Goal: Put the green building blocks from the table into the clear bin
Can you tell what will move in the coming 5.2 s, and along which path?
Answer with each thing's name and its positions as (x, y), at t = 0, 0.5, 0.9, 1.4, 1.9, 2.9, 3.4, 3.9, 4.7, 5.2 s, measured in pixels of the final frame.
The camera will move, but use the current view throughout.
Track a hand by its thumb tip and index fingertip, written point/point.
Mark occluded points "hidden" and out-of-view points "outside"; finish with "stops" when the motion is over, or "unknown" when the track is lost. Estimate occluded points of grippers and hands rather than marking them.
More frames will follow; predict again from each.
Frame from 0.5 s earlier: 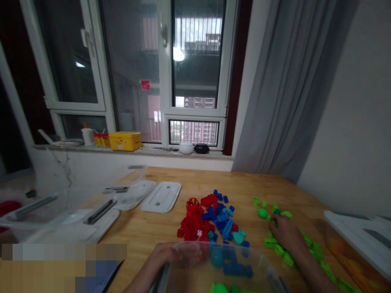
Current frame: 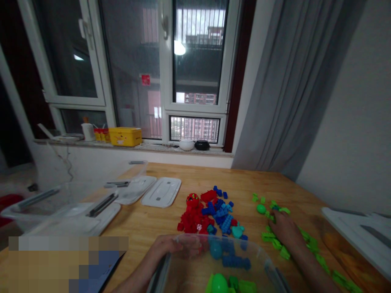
lime green building block: hidden hidden hidden hidden hidden (240, 250) (227, 274) stops
green egg-shaped toy: hidden hidden hidden hidden hidden (288, 234) hidden hidden hidden (243, 226)
right hand: (272, 219)/(270, 215) (274, 218)/(272, 214) (274, 219)/(272, 215) (278, 220)/(275, 221) (261, 204)/(258, 203) (249, 260)/(236, 245) (265, 201)/(260, 203) (278, 223)/(290, 231) (263, 206)/(266, 209) (252, 229)/(238, 220)

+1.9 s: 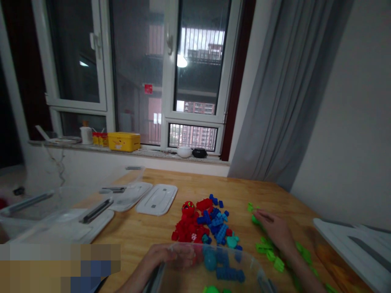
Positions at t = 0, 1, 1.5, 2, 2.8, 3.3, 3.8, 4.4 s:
lime green building block: hidden (234, 260) (221, 285) (221, 285) (221, 285) (221, 285) (221, 285) hidden
green egg-shaped toy: hidden (280, 243) hidden hidden hidden (238, 236) (233, 256) (229, 285)
right hand: (256, 213)/(254, 213) (243, 270)/(231, 254) (259, 210)/(255, 212) (273, 233)/(284, 242) (258, 215)/(261, 218) (247, 238)/(233, 229) (244, 269)/(224, 250) (241, 268)/(225, 250)

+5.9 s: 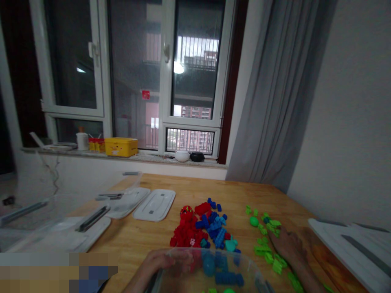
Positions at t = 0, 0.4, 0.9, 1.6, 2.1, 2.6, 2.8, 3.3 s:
right hand: (271, 228)/(279, 230) (268, 227)/(274, 229) (270, 224)/(271, 224) (271, 225)/(272, 219) (271, 225)/(269, 224) (271, 221)/(269, 223) (271, 221)/(268, 222) (265, 217)/(264, 216)

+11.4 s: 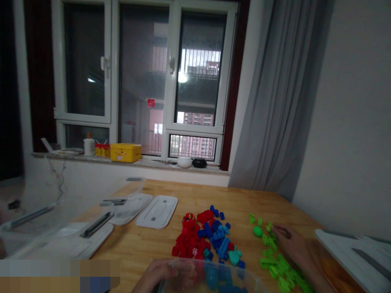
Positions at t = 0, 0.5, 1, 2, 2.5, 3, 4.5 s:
lime green building block: hidden (245, 243) (248, 276) hidden hidden hidden hidden
green egg-shaped toy: (258, 231) (258, 231) (258, 231) (258, 231) (258, 234) (259, 239) (243, 280)
right hand: (273, 227)/(272, 227) (250, 240)/(246, 235) (255, 276)/(242, 263) (261, 238)/(260, 226) (259, 240)/(256, 234) (259, 242)/(255, 235) outside/(236, 268)

